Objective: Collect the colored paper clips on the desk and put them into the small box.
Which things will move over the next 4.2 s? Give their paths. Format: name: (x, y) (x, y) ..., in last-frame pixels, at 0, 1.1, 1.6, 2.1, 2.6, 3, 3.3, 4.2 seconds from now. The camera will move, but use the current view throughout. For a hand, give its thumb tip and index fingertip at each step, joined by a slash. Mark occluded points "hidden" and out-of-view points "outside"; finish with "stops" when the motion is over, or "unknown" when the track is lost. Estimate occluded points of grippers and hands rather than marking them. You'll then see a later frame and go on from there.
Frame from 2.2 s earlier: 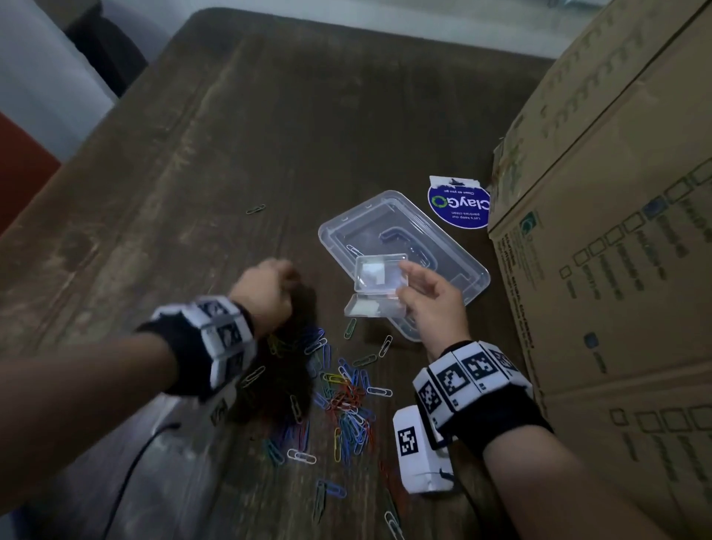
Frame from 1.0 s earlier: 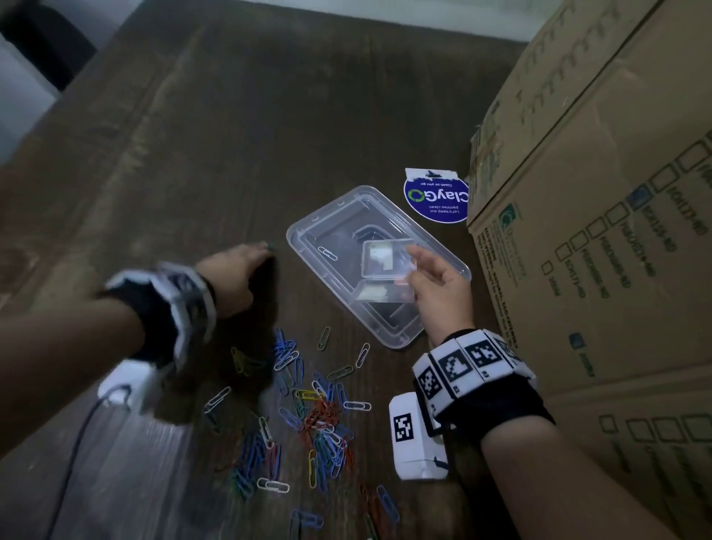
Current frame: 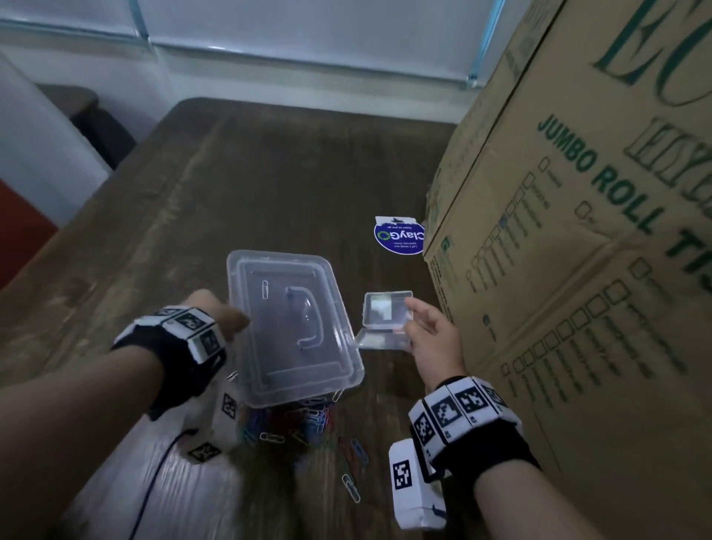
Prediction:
small clear hinged box: (386, 321) (404, 363) (382, 382) (313, 361) (262, 352) (248, 352) (236, 351) (272, 409)
large clear plastic lid with handle: (293, 326) (287, 290) (339, 280) stops
bunch of colored paper clips: (300, 421) (300, 421) (312, 407) (301, 431) (279, 424) (269, 435) (260, 427) (302, 439)
left hand: (242, 322)/(236, 331) (256, 298)/(257, 288) (277, 378)/(271, 359) (292, 354)/(298, 369) (238, 351)/(239, 366) (230, 353)/(236, 338) (222, 357)/(225, 331) (241, 400)/(254, 408)
right hand: (406, 327)/(401, 299) (427, 365)/(422, 337) (401, 377)/(390, 360) (369, 349)/(369, 346) (320, 456)/(320, 387) (278, 464)/(286, 361) (274, 438)/(266, 399) (282, 380)/(264, 396)

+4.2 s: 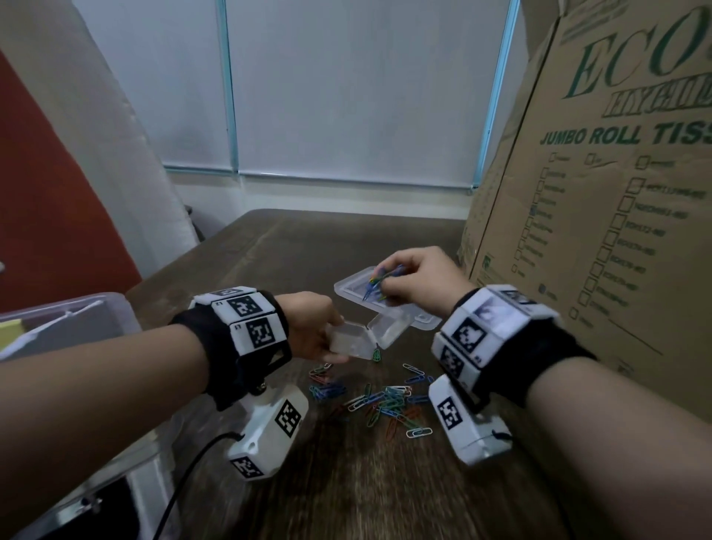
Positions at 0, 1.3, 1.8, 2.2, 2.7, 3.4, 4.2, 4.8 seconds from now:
small clear hinged box: (365, 336) (444, 360) (478, 411) (478, 399) (481, 389) (479, 396) (424, 426) (439, 406)
bunch of colored paper clips: (378, 399) (378, 399) (401, 399) (402, 396) (412, 404) (381, 400) (403, 429) (429, 416)
left hand: (338, 327)/(350, 333) (425, 344)/(436, 332) (382, 362)/(375, 352) (407, 363)/(381, 339) (447, 396)/(446, 372) (413, 435)/(394, 379) (423, 385)/(426, 379) (361, 387)/(361, 377)
right hand: (381, 287)/(373, 281) (469, 344)/(452, 309) (510, 372)/(480, 351) (511, 367)/(475, 341) (510, 362)/(492, 361) (506, 387)/(484, 359) (450, 416)/(423, 383) (466, 395)/(445, 369)

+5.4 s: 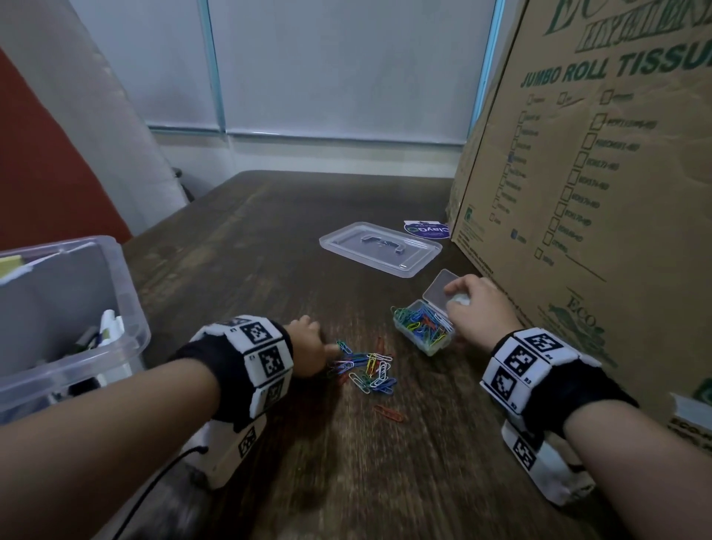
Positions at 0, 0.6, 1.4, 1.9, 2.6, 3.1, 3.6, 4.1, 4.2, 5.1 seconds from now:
small clear hinged box: (427, 320) (417, 317) (413, 333) (420, 325) (446, 329) (436, 336) (429, 341) (415, 351) (417, 345) (406, 317)
bunch of colored paper clips: (421, 326) (410, 326) (409, 342) (418, 335) (443, 342) (433, 350) (426, 353) (415, 360) (415, 356) (409, 355)
left hand: (340, 345)/(317, 328) (395, 302)/(393, 308) (414, 321)/(406, 311) (406, 317)/(412, 323) (307, 338)/(293, 338) (403, 412)/(388, 342) (368, 367)/(379, 362) (424, 336)/(435, 330) (413, 318)/(427, 311) (427, 366)/(435, 349)
right hand: (453, 303)/(447, 291) (430, 314)/(424, 293) (457, 325)/(428, 314) (449, 300)/(421, 314) (466, 323)/(440, 313) (454, 335)/(436, 306) (438, 333)/(428, 309) (414, 340)/(407, 314) (421, 334)/(412, 310) (420, 335)/(407, 303)

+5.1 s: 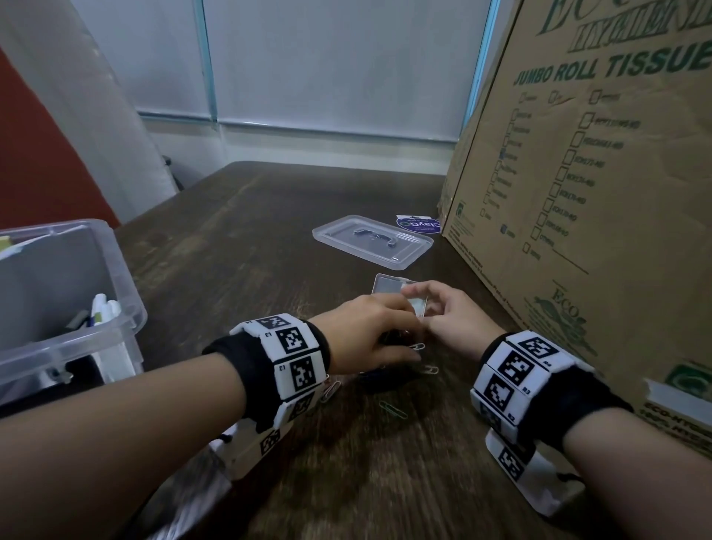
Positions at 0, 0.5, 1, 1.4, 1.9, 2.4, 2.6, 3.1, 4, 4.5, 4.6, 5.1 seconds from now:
small clear hinged box: (398, 306) (399, 324) (408, 316) (414, 314) (410, 327) (406, 321) (404, 320) (407, 323) (413, 316) (405, 316) (406, 317) (400, 325)
bunch of colored paper clips: (400, 343) (398, 333) (404, 325) (410, 321) (408, 336) (403, 329) (401, 329) (404, 332) (410, 323) (402, 324) (402, 325) (397, 332)
left hand: (418, 353)/(426, 337) (366, 293)/(376, 294) (316, 403)/(323, 379) (390, 388)/(357, 354) (378, 367)/(386, 360) (388, 296)/(389, 294) (377, 315)/(378, 313) (401, 296)/(409, 293) (375, 372)/(406, 378) (350, 414)/(359, 375) (348, 399)/(356, 379) (381, 313)/(389, 306)
right hand: (412, 324)/(400, 293) (423, 319)/(409, 290) (438, 310)/(424, 281) (445, 308)/(432, 279) (433, 320)/(418, 292) (422, 319)/(411, 290) (422, 323)/(410, 293) (417, 320)/(411, 291) (442, 311)/(436, 286) (432, 310)/(427, 285) (432, 313)/(427, 288) (418, 321)/(412, 293)

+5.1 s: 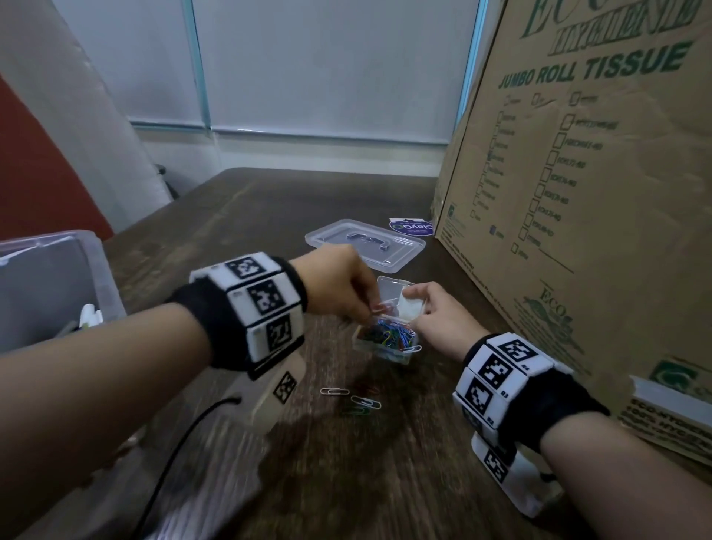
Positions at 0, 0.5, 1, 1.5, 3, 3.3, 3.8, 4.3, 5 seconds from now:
small clear hinged box: (390, 327) (395, 315) (396, 318) (396, 319) (397, 316) (405, 308) (395, 320) (392, 318) (387, 313)
left hand: (369, 317)/(378, 309) (354, 351)/(356, 344) (346, 393)/(349, 380) (373, 394)/(365, 384) (381, 333)/(380, 336) (416, 339)/(410, 325) (405, 287)/(396, 290) (363, 302)/(390, 307) (362, 306)/(381, 300)
right hand: (408, 323)/(402, 295) (417, 314)/(412, 286) (422, 314)/(414, 286) (419, 314)/(413, 286) (408, 319)/(404, 293) (409, 320)/(403, 289) (406, 318)/(398, 293) (409, 322)/(398, 294) (411, 287)/(399, 283)

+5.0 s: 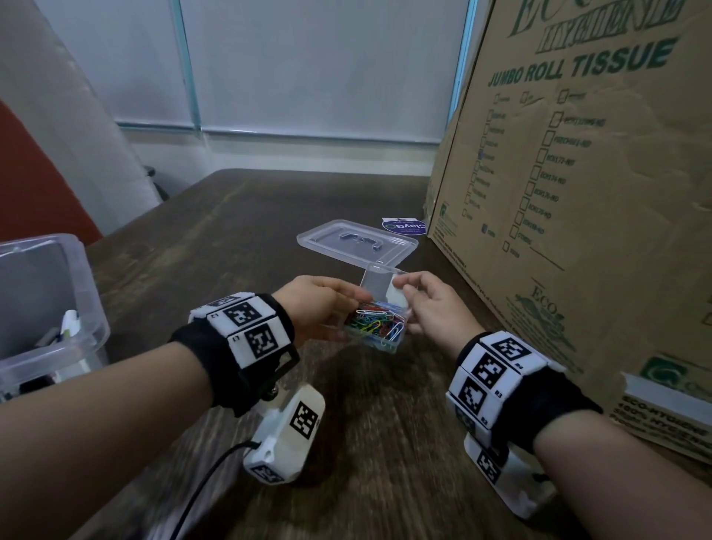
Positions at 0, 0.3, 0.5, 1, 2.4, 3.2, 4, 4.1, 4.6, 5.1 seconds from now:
small clear hinged box: (378, 314) (372, 312) (374, 310) (383, 293) (386, 303) (381, 300) (384, 293) (384, 296) (395, 317) (377, 303)
bunch of colored paper clips: (375, 323) (364, 325) (371, 322) (381, 305) (384, 309) (381, 307) (389, 314) (390, 315) (395, 319) (376, 306)
left hand: (353, 307)/(372, 300) (349, 276)/(361, 292) (362, 270)/(371, 295) (354, 246)/(367, 273) (364, 289)/(362, 287) (373, 291)/(383, 288) (400, 293)/(374, 296) (401, 300)/(378, 301) (406, 339)/(407, 279) (408, 343)/(381, 296)
right hand: (403, 287)/(390, 284) (358, 320)/(381, 283) (361, 358)/(379, 281) (363, 323)/(386, 268) (369, 332)/(383, 279) (389, 298)/(386, 301) (393, 283)/(382, 303) (392, 288)/(380, 306) (392, 288)/(391, 294) (381, 289)/(367, 291)

